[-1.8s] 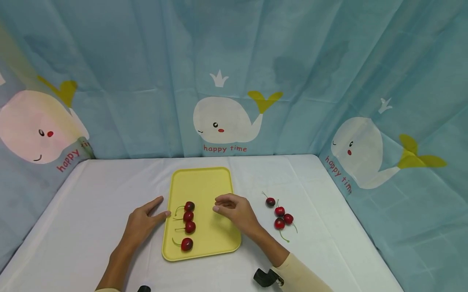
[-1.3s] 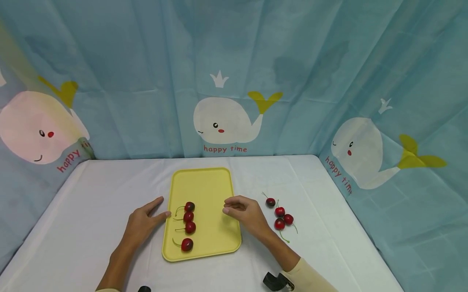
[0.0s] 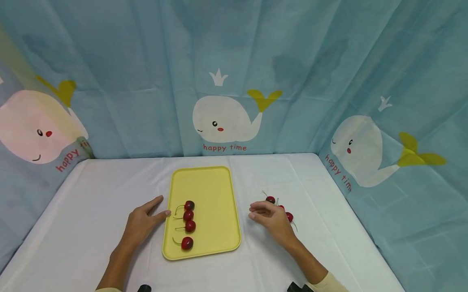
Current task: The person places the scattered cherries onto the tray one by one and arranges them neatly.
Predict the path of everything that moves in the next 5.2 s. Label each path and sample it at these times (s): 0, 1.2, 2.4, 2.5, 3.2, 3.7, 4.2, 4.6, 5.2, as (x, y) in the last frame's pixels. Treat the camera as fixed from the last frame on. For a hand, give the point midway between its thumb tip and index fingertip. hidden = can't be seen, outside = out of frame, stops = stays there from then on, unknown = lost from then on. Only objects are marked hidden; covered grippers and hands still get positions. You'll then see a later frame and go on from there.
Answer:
red cherry with stem: (290, 217) hidden (289, 217) (289, 217) (287, 210) (282, 212) (272, 215) (265, 218) (259, 215)
right hand: (246, 213) (277, 213) (283, 218) (283, 218) (281, 210) (277, 212) (267, 218) (260, 220) (254, 218)

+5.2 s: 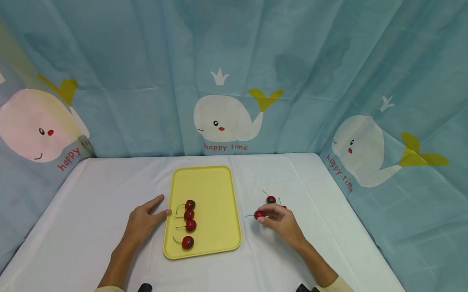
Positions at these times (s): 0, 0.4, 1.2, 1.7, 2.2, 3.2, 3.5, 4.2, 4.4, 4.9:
red cherry with stem: (260, 215) (251, 215) (237, 212) (230, 208) (225, 205) (217, 203) stops
right hand: (254, 217) (246, 217) (231, 215) (223, 210) (218, 207) (210, 205) (210, 204) (210, 204) (210, 204) (215, 203)

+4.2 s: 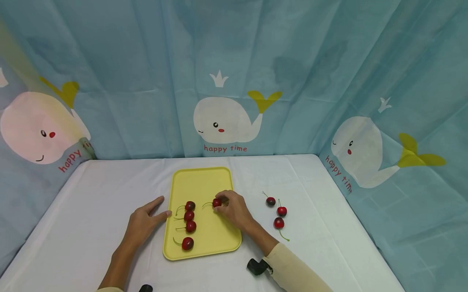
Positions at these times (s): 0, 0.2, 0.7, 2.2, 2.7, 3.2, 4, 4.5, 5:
right hand: (210, 205) (210, 205) (215, 203) (246, 199) (255, 198) (265, 197) (265, 202) (264, 202) (261, 202)

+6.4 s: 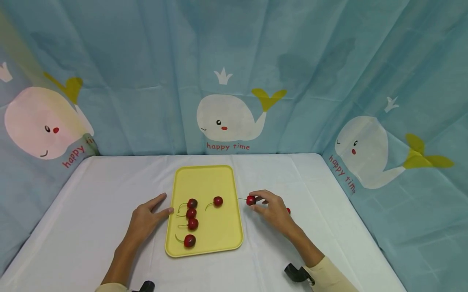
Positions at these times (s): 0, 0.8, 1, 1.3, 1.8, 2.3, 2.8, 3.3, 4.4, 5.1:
dark red cherry with stem: (252, 200) (235, 205) (231, 206) (227, 208) (223, 209) (220, 212) stops
right hand: (245, 203) (229, 207) (225, 209) (221, 210) (216, 212) (213, 215) (213, 215) (216, 214) (234, 212) (247, 212)

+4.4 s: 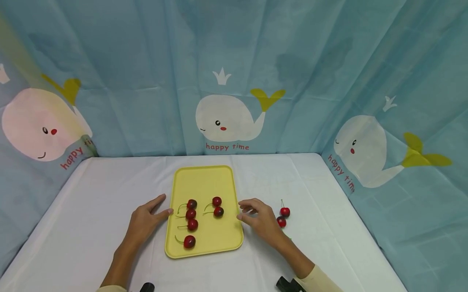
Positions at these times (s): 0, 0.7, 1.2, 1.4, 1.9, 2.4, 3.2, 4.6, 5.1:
bright red cherry with stem: (284, 213) (284, 213) hidden hidden hidden hidden (285, 212) (282, 208) (274, 209)
right hand: (233, 212) (247, 212) (259, 210) (264, 209) (273, 208) (281, 206) (281, 212) (277, 209) (269, 211)

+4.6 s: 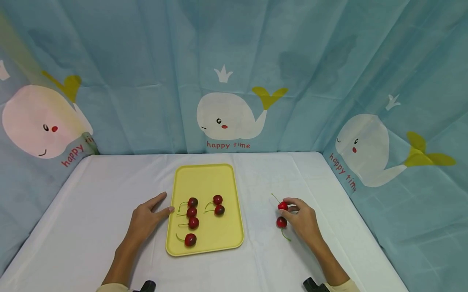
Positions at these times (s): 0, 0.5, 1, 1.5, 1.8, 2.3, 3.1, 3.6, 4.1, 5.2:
bright red cherry with stem: (283, 207) (275, 208) (267, 209) (251, 213) (244, 214) (233, 217) (224, 219) stops
right hand: (278, 208) (270, 210) (261, 210) (245, 215) (238, 217) (226, 220) (218, 222) (216, 225) (215, 225) (227, 220)

